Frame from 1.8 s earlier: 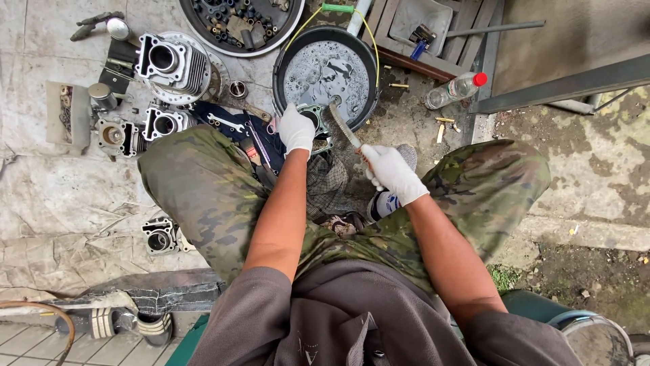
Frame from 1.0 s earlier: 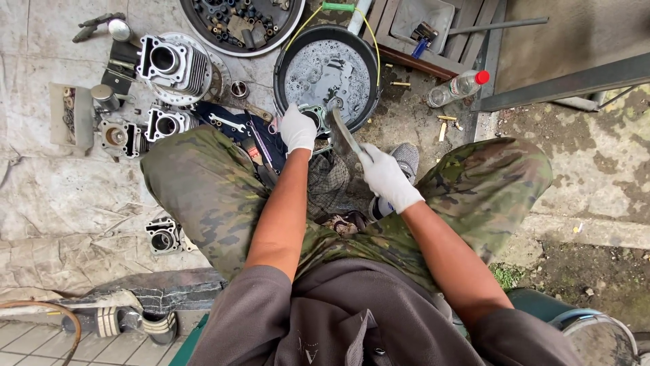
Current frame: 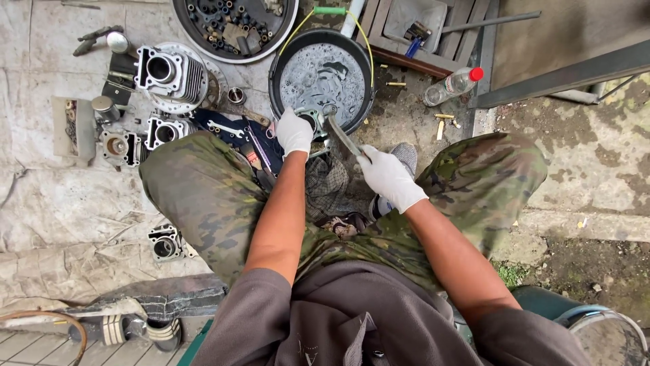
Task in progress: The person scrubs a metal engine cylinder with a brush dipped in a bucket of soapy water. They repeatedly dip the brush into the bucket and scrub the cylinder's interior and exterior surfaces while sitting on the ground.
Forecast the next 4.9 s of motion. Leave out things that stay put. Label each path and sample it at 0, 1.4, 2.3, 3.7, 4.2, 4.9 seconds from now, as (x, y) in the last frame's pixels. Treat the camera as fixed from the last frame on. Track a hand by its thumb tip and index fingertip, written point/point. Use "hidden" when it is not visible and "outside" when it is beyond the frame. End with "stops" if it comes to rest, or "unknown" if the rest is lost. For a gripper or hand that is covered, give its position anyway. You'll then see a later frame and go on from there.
wire brush with orange handle: (346, 141) (336, 103) (348, 99) (333, 128) (331, 114) (337, 111)
right hand: (358, 158)/(359, 151) (344, 116)/(346, 118) (355, 119)/(362, 110) (343, 154)/(350, 148) (340, 140)/(347, 129) (344, 120)/(344, 121)

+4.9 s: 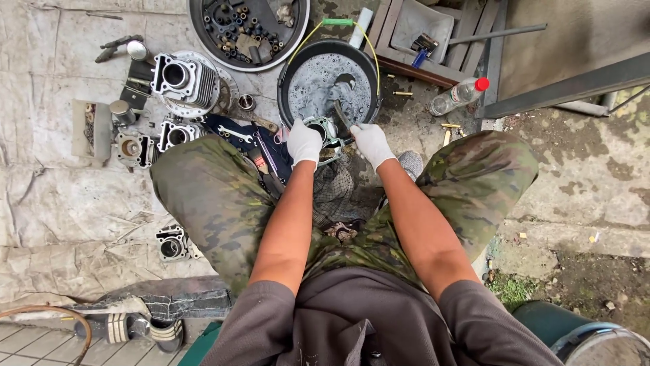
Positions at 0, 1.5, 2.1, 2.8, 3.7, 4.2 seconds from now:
wire brush with orange handle: (344, 119) (349, 111) (354, 108) (350, 122) (340, 143) (336, 136)
finned metal engine cylinder with green gasket: (321, 136) (314, 134) (307, 116) (313, 128) (309, 141) (312, 140)
left hand: (307, 131)/(303, 123) (297, 137)/(295, 117) (288, 125)/(293, 95) (296, 133)/(301, 102) (296, 129)/(303, 116) (298, 125)/(309, 123)
right hand: (351, 128)/(351, 129) (359, 136)/(366, 125) (365, 139)/(370, 127) (364, 149)/(369, 134) (354, 163)/(357, 149) (352, 155)/(354, 143)

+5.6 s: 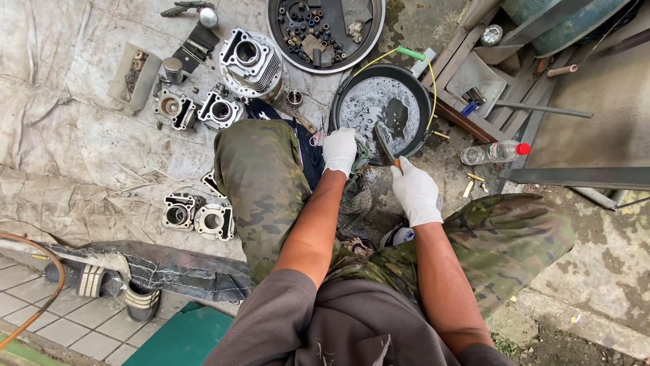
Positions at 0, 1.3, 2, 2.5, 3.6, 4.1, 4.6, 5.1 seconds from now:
wire brush with orange handle: (386, 147) (387, 136) (396, 129) (398, 149) (390, 160) (391, 161) (385, 151) (385, 156)
right hand: (394, 167)/(400, 159) (390, 152)/(397, 147) (398, 149)/(404, 146) (406, 169)/(411, 160) (398, 175)/(401, 171) (394, 180)/(396, 177) (394, 171)/(397, 166) (390, 177)/(394, 171)

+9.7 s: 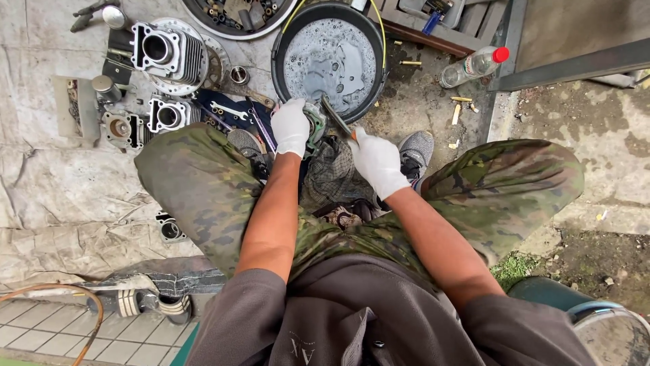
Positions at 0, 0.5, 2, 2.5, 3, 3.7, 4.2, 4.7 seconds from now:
wire brush with orange handle: (339, 122) (336, 114) (339, 99) (340, 124) (336, 117) (346, 91) (340, 123) (337, 114)
right hand: (349, 143)/(358, 133) (347, 138)/(351, 127) (347, 115)/(352, 112) (351, 148)/(356, 138) (347, 137)/(351, 129) (353, 111)/(361, 106) (353, 147)/(358, 135) (347, 133)/(350, 125)

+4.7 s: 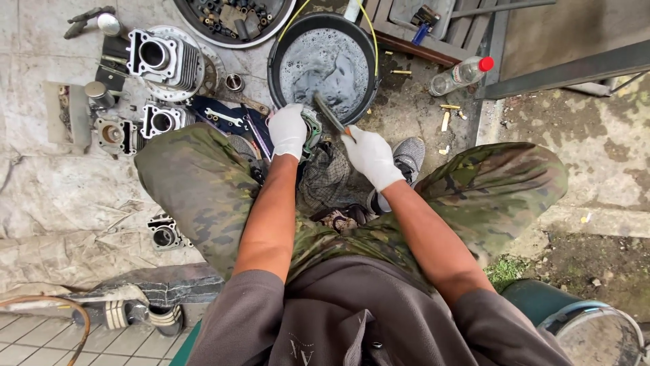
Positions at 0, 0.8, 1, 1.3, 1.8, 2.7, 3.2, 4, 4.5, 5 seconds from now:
wire brush with orange handle: (332, 118) (329, 115) (334, 122) (340, 137) (332, 122) (332, 132) (333, 126) (332, 120) (332, 122) (337, 132)
right hand: (342, 137)/(345, 129) (342, 135)/(346, 127) (346, 139)/(349, 132) (351, 155)/(356, 152) (342, 142)/(348, 134) (345, 160)/(351, 143) (344, 149)/(351, 134) (341, 142)/(347, 129) (344, 145)/(350, 130) (349, 155)/(355, 147)

